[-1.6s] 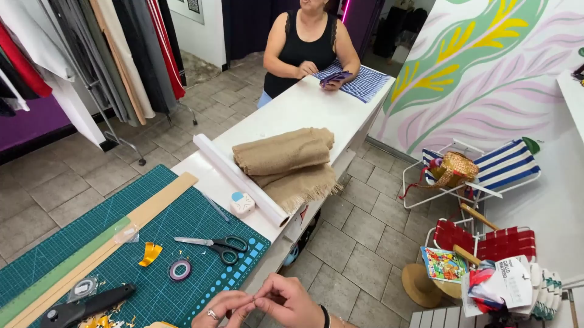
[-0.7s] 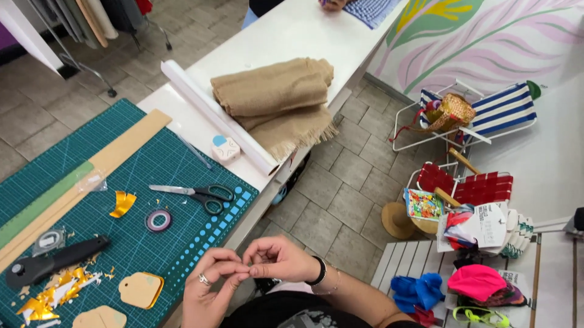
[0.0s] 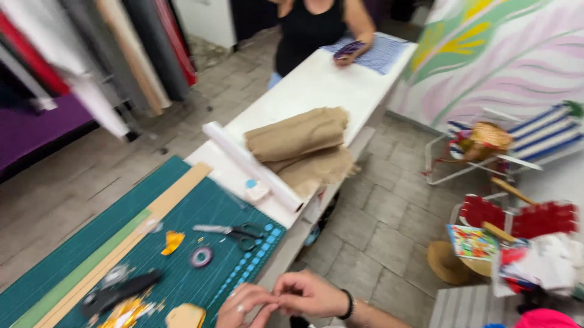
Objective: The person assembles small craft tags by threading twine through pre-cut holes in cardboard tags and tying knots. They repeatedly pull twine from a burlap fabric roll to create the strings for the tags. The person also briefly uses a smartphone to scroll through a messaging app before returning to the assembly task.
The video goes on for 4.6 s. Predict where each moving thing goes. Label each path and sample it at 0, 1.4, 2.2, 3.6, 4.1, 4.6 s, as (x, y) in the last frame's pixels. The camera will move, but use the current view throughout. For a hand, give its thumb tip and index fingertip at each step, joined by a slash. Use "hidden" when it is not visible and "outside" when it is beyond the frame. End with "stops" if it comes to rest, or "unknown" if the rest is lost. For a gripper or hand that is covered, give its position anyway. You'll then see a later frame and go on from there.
left hand: (278, 301)/(278, 299) outside outside unknown
right hand: (277, 299)/(278, 301) outside outside outside outside (333, 227)/(314, 220)

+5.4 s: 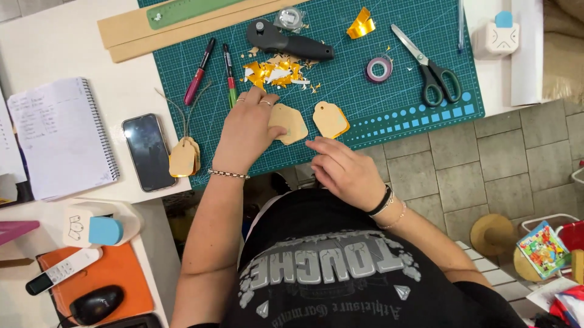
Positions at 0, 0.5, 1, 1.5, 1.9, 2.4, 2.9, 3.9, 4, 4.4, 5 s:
kraft tag with gold backing: (330, 119) (330, 119) (331, 122) (331, 121) (334, 122) (332, 121) (334, 120) (235, 136) (234, 140) (271, 128) (307, 126)
left hand: (281, 131)/(275, 100) (279, 130)/(271, 102) (324, 124)/(318, 105) (322, 121)/(316, 104) (322, 109)/(324, 103) (319, 99)/(323, 105) (327, 102)/(337, 102) (218, 131)/(213, 123) (218, 131)/(209, 129) (271, 135)/(262, 120) (307, 136)/(302, 129)
right hand: (312, 164)/(315, 164) (321, 159)/(323, 159) (339, 149)/(341, 153) (340, 147)/(342, 151) (344, 155)/(340, 142) (342, 144)/(341, 148) (341, 146)/(340, 150) (245, 119)/(254, 122) (246, 121)/(248, 122) (283, 117)/(282, 115) (314, 123)/(315, 125)

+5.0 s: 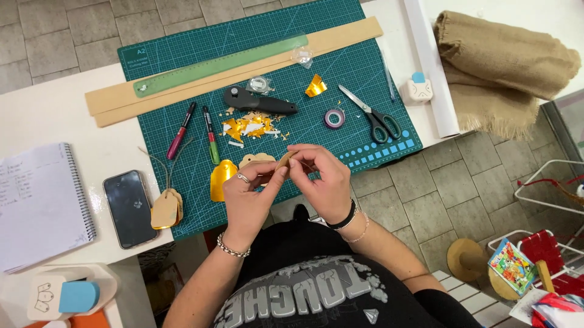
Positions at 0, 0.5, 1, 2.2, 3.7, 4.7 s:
kraft tag with gold backing: (286, 160) (289, 175) (295, 193) (292, 173) (294, 187) (278, 202)
twine strand: hidden hidden hidden (319, 176) (299, 175) (295, 187)
left hand: (287, 169)/(282, 164) (284, 175)/(289, 174) (291, 189)/(292, 186) (289, 170)/(291, 175) (307, 183)/(305, 152) (295, 201)/(299, 189)
right hand: (292, 157)/(292, 159) (304, 173)/(304, 177) (317, 192)/(317, 191) (376, 174)/(378, 170) (307, 171)/(306, 170) (298, 153)/(298, 155)

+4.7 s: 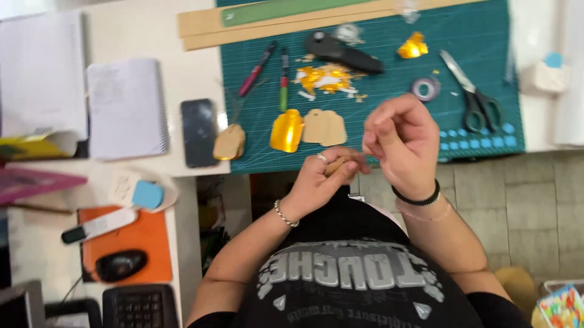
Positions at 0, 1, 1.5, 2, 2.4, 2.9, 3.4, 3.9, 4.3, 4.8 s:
kraft tag with gold backing: (338, 166) (229, 146) (224, 135) (224, 137) (224, 137) (224, 137) (224, 137) (224, 137) (224, 137) hidden
kraft cardboard tag: (317, 127) (317, 127) (317, 127) (317, 127) (313, 123) (343, 128) (366, 127) stops
gold foil tag: (287, 130) (287, 130) (287, 130) (287, 130) (286, 129) (336, 117) (358, 122) (377, 126) stops
twine strand: (361, 155) (241, 115) (232, 99) (232, 99) (232, 99) (232, 99) (232, 99) (232, 99) (232, 99) hidden
left hand: (358, 169)/(366, 158) (226, 149)/(224, 140) (225, 140)/(212, 131) (283, 128)/(271, 128) (276, 124)/(270, 128) (332, 130)/(326, 129) (348, 141)/(352, 123) (320, 134)/(318, 118) (337, 153)/(340, 145) (478, 189)/(489, 176)
right hand: (382, 117)/(380, 119) (229, 71)/(228, 77) (290, 87)/(285, 70) (309, 138)/(323, 110) (318, 126)/(321, 110) (351, 127)/(354, 110) (378, 125)/(380, 118) (420, 111)/(429, 101) unknown

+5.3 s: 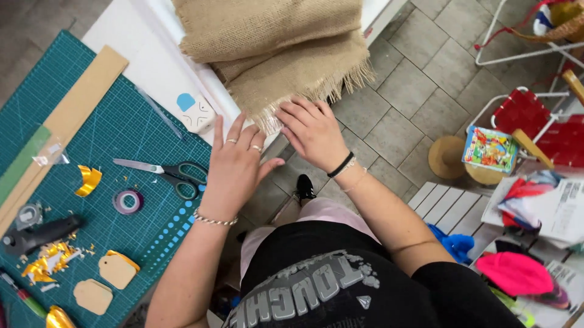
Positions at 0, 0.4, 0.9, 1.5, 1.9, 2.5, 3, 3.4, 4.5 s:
burlap fabric roll: (274, 41) (279, 45) (281, 42) (281, 32) (278, 14) (276, 14) (277, 17) (279, 42) (283, 41)
left hand: (285, 160)/(264, 134) (261, 107)/(262, 102) (258, 103)/(263, 103) (261, 103)/(260, 110) (267, 104)/(261, 106) (269, 100)/(265, 100) (265, 99)/(267, 85) (266, 95)/(262, 97) (282, 101)/(270, 89)
right hand: (280, 127)/(277, 113) (278, 125)/(276, 104) (271, 133)/(273, 103) (272, 132)/(280, 107) (282, 108)/(284, 106) (287, 103)/(282, 101) (302, 129)/(307, 127) (288, 111)/(293, 106) (293, 119)/(298, 121)

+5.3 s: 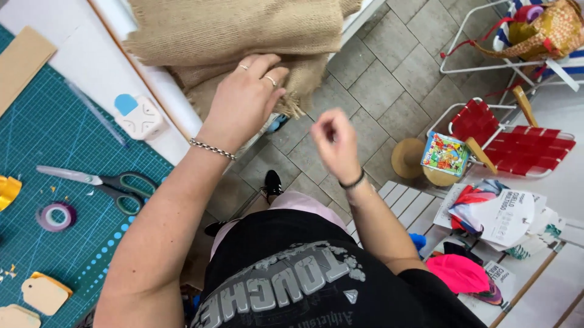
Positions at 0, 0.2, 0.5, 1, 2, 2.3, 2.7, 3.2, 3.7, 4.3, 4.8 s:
burlap fabric roll: (239, 41) (238, 41) (241, 43) (237, 44) (232, 44) (235, 45) (243, 60) stops
twine strand: hidden hidden hidden hidden (317, 111) (326, 130) (342, 166) (150, 275) outside outside outside
left hand: (281, 92)/(280, 74) (286, 114)/(290, 81) (281, 133)/(288, 81) (286, 139)/(296, 82) (291, 140)/(298, 75) (290, 139)/(298, 73) (323, 166)/(338, 120) (114, 297)/(135, 290) outside outside outside
right hand: (313, 126)/(316, 125) (323, 89)/(312, 101) (318, 84)/(317, 82) (302, 91)/(313, 79) (332, 122)/(346, 99) (377, 149)/(392, 127) (354, 175)/(362, 146) (177, 264)/(163, 240) outside outside outside

